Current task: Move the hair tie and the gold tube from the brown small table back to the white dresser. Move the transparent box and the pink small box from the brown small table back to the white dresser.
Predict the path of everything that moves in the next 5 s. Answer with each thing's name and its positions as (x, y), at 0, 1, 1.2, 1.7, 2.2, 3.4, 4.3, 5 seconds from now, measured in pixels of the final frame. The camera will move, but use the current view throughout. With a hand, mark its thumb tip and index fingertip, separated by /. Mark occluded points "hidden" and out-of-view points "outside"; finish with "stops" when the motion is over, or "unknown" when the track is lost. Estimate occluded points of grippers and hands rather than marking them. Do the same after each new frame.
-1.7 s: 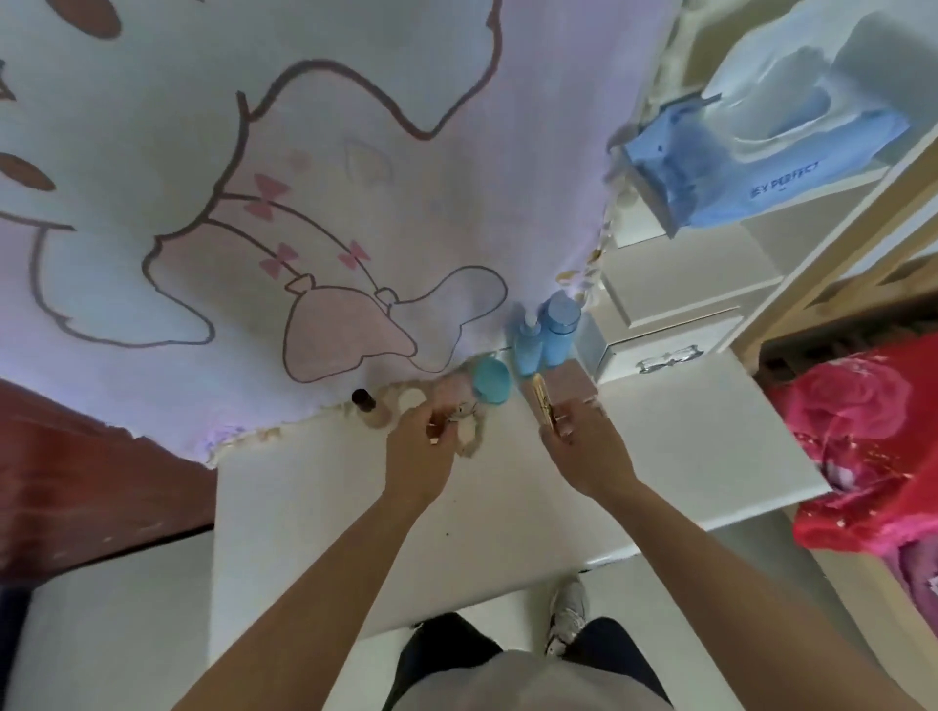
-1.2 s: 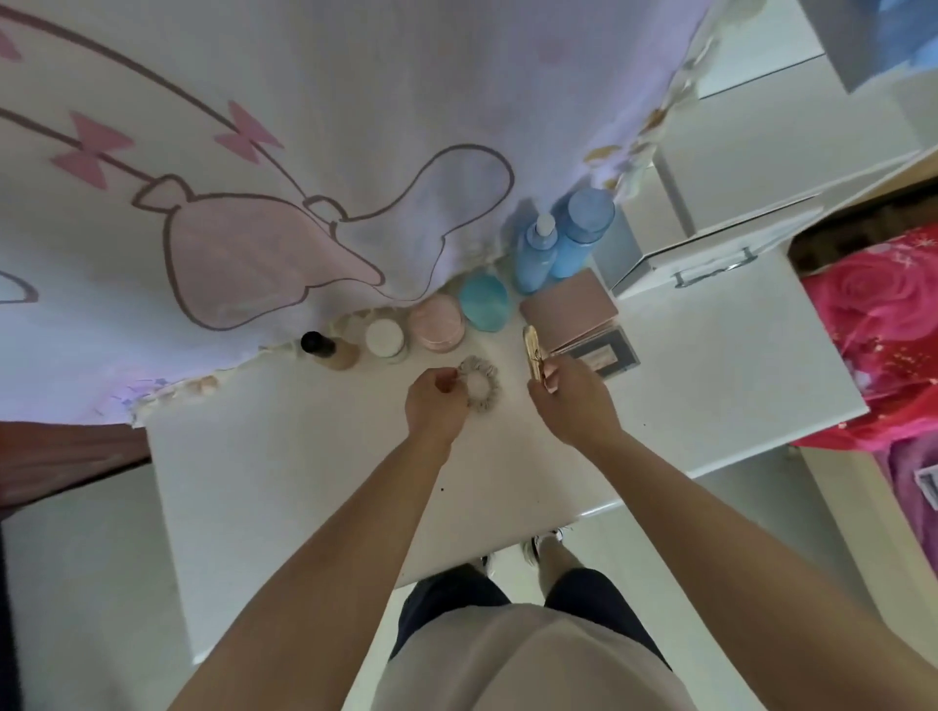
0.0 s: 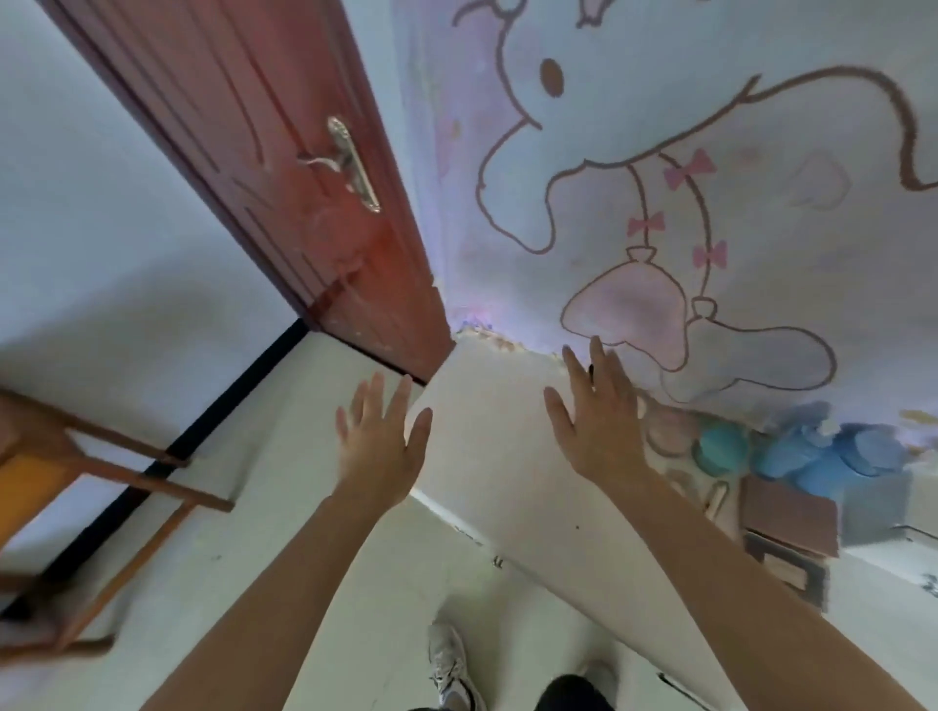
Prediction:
transparent square box: hidden outside outside outside outside outside outside (96, 486)
small round pink box: hidden outside outside outside outside outside outside (64, 656)
left hand: (423, 413)/(403, 380) outside outside outside outside outside outside (86, 512)/(96, 474)
right hand: (553, 391)/(568, 350) outside outside outside outside outside outside (162, 632)/(183, 611)

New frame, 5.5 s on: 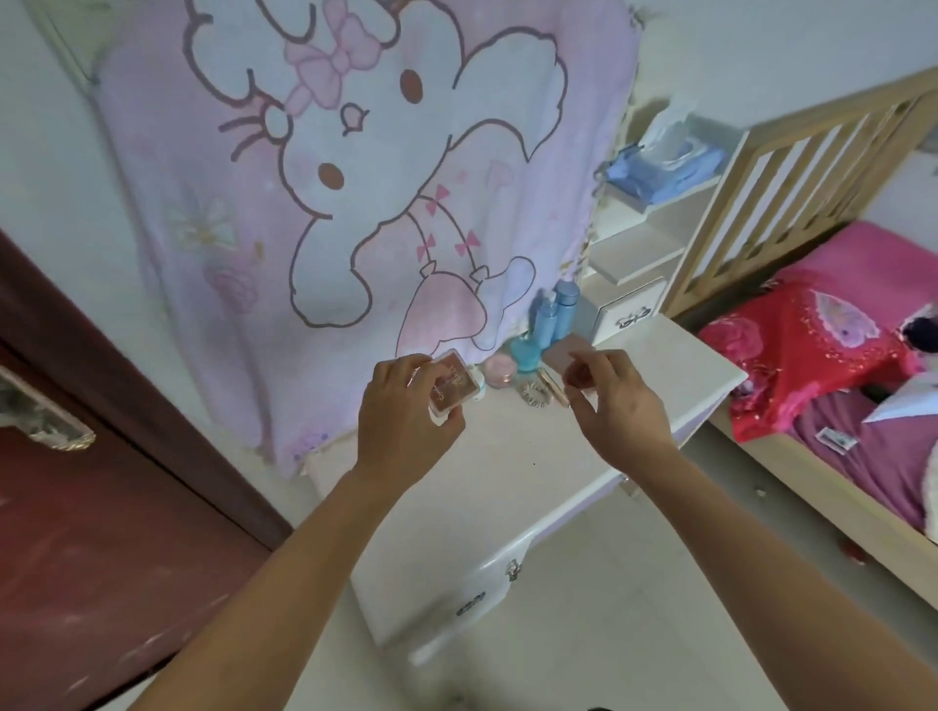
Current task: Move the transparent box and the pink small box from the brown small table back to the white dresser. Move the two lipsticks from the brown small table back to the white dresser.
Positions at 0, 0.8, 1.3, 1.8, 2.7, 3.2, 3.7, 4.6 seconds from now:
transparent square box: (451, 381) (491, 415) stops
small round pink box: (577, 375) (517, 401) stops
left hand: (453, 410)/(442, 378) (497, 427)/(486, 412) (474, 398)/(469, 388) (246, 561)/(177, 568) unknown
right hand: (571, 390)/(577, 361) (520, 397)/(513, 396) (515, 364)/(506, 362) (325, 467)/(289, 434) unknown

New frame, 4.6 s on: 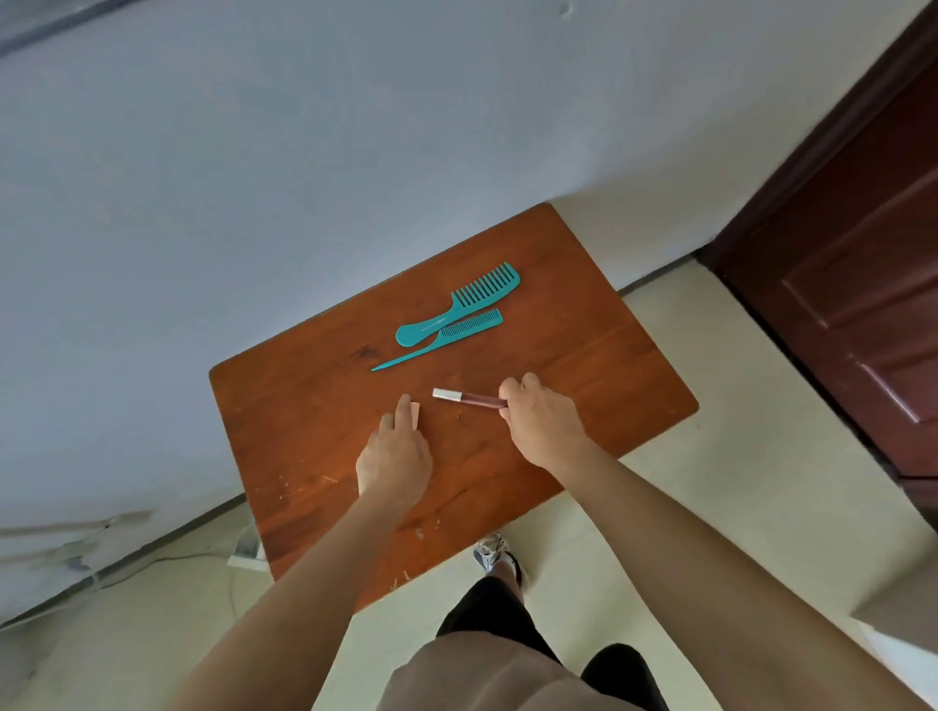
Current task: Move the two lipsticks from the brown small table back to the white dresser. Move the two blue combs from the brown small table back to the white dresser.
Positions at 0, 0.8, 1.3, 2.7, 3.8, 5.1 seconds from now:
pale pink lipstick: (413, 418) outside hidden outside outside hidden
dark red lipstick with silver cap: (472, 399) outside outside outside outside hidden
left hand: (420, 423)/(400, 388) outside unknown
right hand: (502, 405)/(506, 390) outside outside outside outside (856, 509)/(850, 406)

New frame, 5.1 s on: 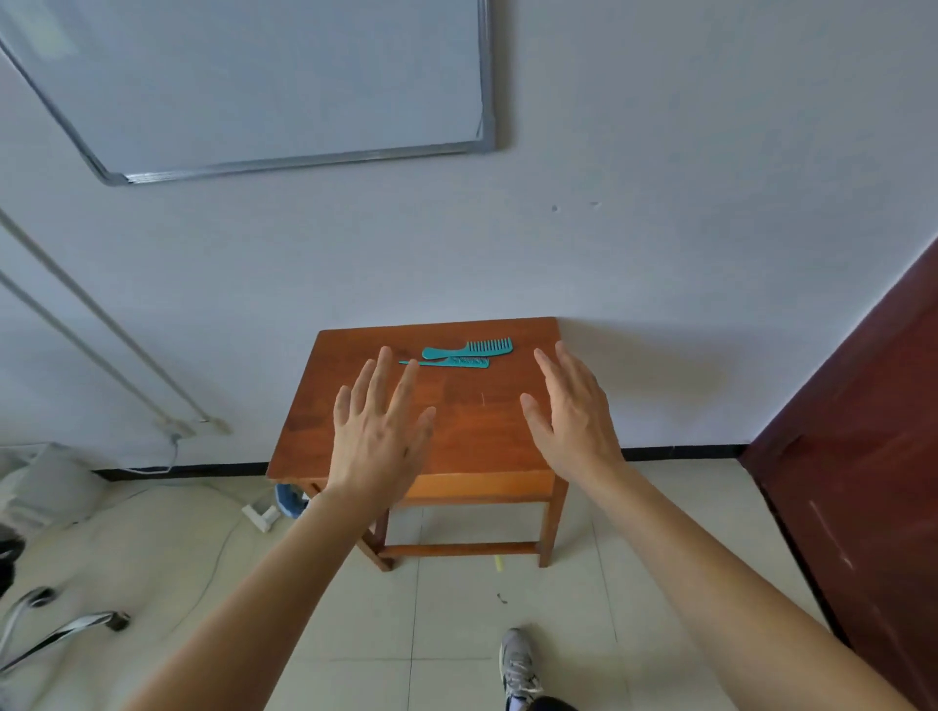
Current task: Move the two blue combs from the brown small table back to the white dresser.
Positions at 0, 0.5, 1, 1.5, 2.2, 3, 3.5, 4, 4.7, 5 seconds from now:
teal wide-tooth comb: (469, 349) (469, 349) (469, 349) (471, 349) (453, 364) (521, 344) (858, 534) hidden hidden hidden
teal rat-tail comb: (448, 364) (448, 364) (448, 364) (477, 394) (510, 412) (562, 423) outside hidden hidden hidden
left hand: (428, 407)/(411, 362) (410, 303)/(395, 265) (415, 362)/(421, 336) (444, 368)/(461, 354) (423, 387)/(439, 370) (493, 357)/(498, 347) (746, 561)/(745, 519) unknown
right hand: (526, 392)/(541, 348) (477, 310)/(483, 280) (461, 352)/(474, 332) (469, 389)/(477, 369) (499, 398)/(530, 395) (547, 414)/(555, 414) outside unknown

